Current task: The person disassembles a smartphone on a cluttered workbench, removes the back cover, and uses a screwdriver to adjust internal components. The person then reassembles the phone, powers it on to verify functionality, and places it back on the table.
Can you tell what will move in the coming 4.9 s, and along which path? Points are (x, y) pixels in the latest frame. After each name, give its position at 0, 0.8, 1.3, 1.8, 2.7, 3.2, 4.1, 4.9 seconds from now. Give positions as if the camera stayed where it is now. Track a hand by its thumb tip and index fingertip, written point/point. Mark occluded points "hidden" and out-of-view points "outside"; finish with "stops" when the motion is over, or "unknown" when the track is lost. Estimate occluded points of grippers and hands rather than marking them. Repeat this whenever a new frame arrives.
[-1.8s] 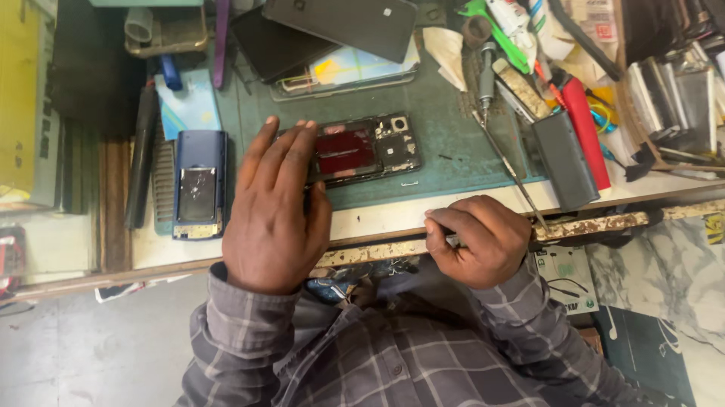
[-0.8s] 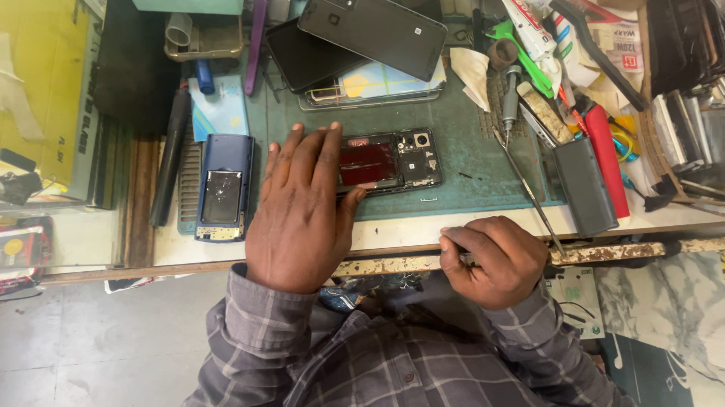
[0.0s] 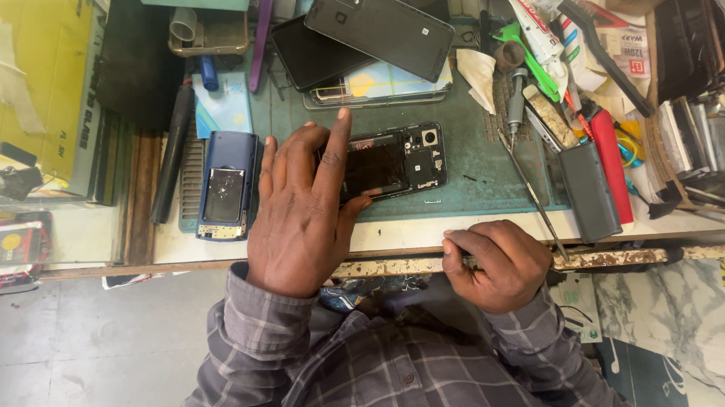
black smartphone with back cover removed: (373, 165) (371, 166) (372, 167) (375, 168) (367, 172) (361, 174) (357, 163) (358, 161)
long thin metal pry tool: (531, 193) (531, 193) (531, 193) (531, 193) (618, 182) (554, 161) (521, 189) (517, 230)
right hand: (445, 239)/(452, 231) (445, 238)/(452, 231) (447, 236)/(452, 231) (545, 240)/(557, 212) (583, 179)/(586, 169) (511, 169)/(520, 155) (446, 202)/(464, 184) (435, 216)/(446, 203)

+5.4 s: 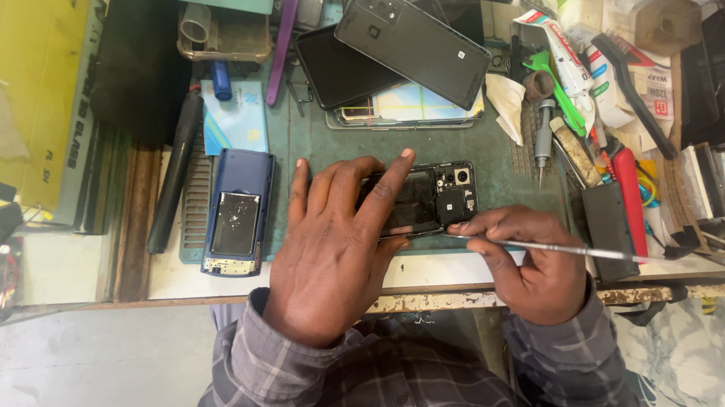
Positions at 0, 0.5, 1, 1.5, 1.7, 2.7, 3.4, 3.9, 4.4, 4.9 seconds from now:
black smartphone with back cover removed: (401, 202) (400, 203) (399, 204) (398, 204) (397, 204) (398, 205) (399, 206) (400, 207) (406, 199) (447, 193)
long thin metal pry tool: (552, 248) (564, 226) (562, 228) (560, 249) (561, 249) (564, 243) (559, 253) (633, 269) (645, 338) (687, 380)
right hand: (477, 244)/(496, 228) (478, 237)/(499, 215) (469, 236)/(484, 218) (469, 237)/(480, 230) (473, 238)/(482, 232) (472, 242)/(482, 233) (461, 243)/(473, 234) (520, 249)/(548, 240) (543, 303)/(564, 296) (592, 328)/(583, 306)

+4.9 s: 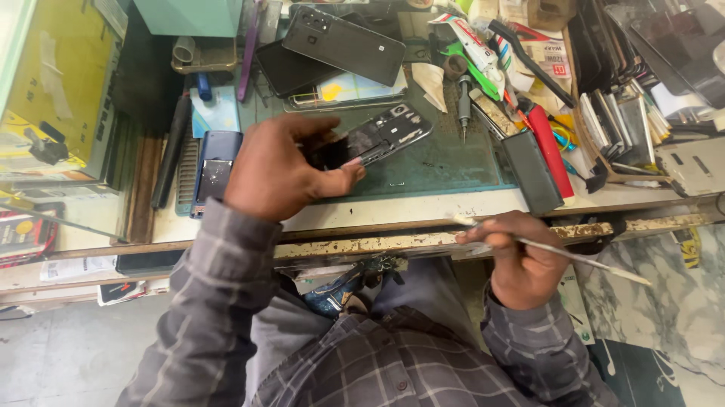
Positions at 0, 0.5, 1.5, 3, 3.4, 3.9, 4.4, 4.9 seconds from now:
black smartphone with back cover removed: (365, 142) (398, 281) (363, 313) (358, 312) (350, 311) (338, 313) (332, 313) (334, 309)
long thin metal pry tool: (553, 250) (497, 270) (438, 333) (488, 172) (480, 181) stops
left hand: (358, 175)/(331, 128) (375, 295)/(380, 269) (348, 307)/(365, 296) (360, 320)/(361, 294) (352, 318)/(352, 291) (337, 320)/(338, 292) (331, 320)/(330, 293) (336, 315)/(332, 290)
right hand: (493, 236)/(488, 223) (455, 268)/(453, 241) (403, 326)/(399, 309) (481, 182)/(506, 202) (469, 183)/(500, 194) (172, 192)/(164, 169) (101, 175)/(103, 157) (324, 267)/(323, 255)

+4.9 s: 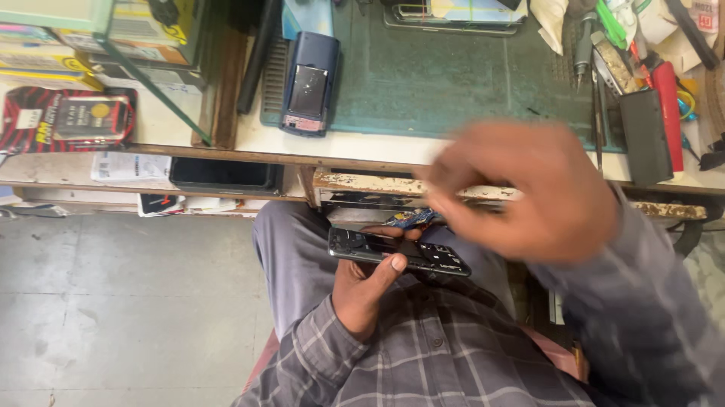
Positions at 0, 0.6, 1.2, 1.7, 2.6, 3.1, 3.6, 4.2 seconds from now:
black smartphone with back cover removed: (399, 252) (420, 261) (422, 256) stops
small thin metal blade: hidden (481, 241) (490, 259) (471, 274) (465, 274) (465, 274) hidden hidden
left hand: (403, 258)/(397, 233) (426, 268)/(421, 244) (427, 256)/(424, 240) (428, 254)/(429, 246) (430, 256)/(431, 246) (430, 255)/(433, 249) stops
right hand: (437, 195)/(441, 181) (489, 257)/(501, 249) (496, 278)/(493, 263) (477, 281)/(485, 273) (473, 281)/(480, 273) (471, 278)/(478, 270) (464, 277)/(474, 266) (463, 275)/(473, 265)

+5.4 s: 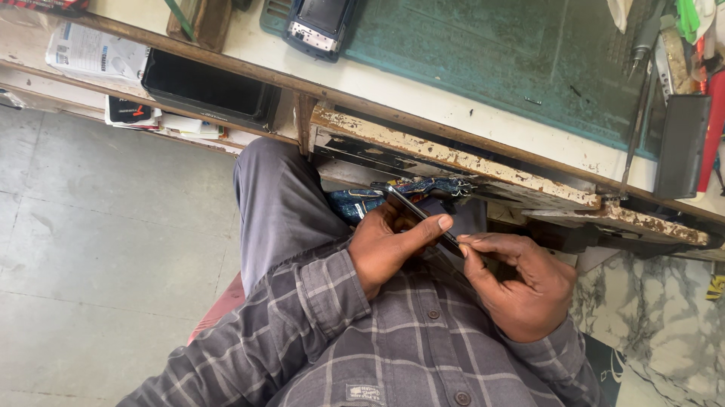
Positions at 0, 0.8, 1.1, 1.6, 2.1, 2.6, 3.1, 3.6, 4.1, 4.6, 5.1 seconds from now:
small thin metal blade: hidden hidden hidden hidden hidden hidden hidden hidden hidden (512, 242) (498, 247)
right hand: (467, 250)/(478, 240) (468, 250)/(478, 239) (467, 251)/(479, 240) (465, 253)/(477, 241) (468, 255)/(481, 243) (468, 255)/(481, 245) (467, 255)/(478, 244) (466, 258)/(476, 243) (465, 257)/(477, 243) (513, 244)/(521, 238) (476, 308)/(487, 246)

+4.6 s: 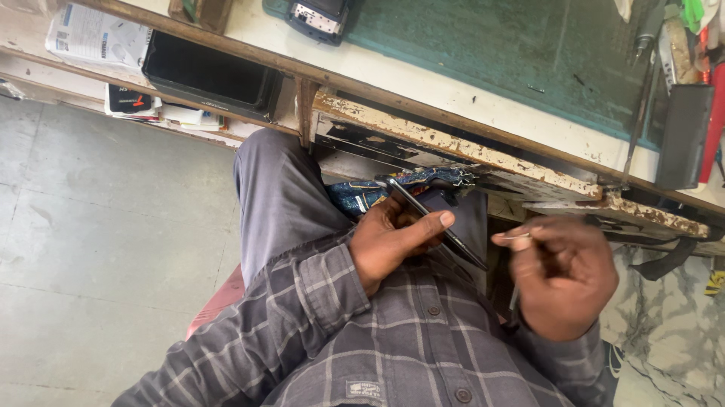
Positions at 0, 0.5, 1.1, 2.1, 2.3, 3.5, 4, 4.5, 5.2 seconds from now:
black smartphone with back cover removed: (437, 224) (436, 226) (432, 222) (433, 222) (432, 222) (436, 221) (483, 240) (467, 225) (473, 220)
small thin metal blade: (515, 236) (501, 242) (485, 248) (470, 246) (468, 247) hidden hidden hidden hidden
left hand: (446, 217)/(436, 214) (442, 221)/(433, 212) (440, 214)/(429, 210) (444, 216)/(428, 205) (442, 215)/(427, 200) (434, 207)/(434, 206) (454, 292)/(434, 175) (455, 279)/(443, 202) (456, 271)/(442, 188)
right hand: (517, 239)/(525, 233) (478, 303)/(490, 240) (492, 256)/(508, 237) (469, 254)/(483, 248) (468, 254)/(480, 248) (474, 272)/(479, 244) (530, 240)/(522, 246) (504, 258)/(513, 259) (486, 254)/(479, 250)

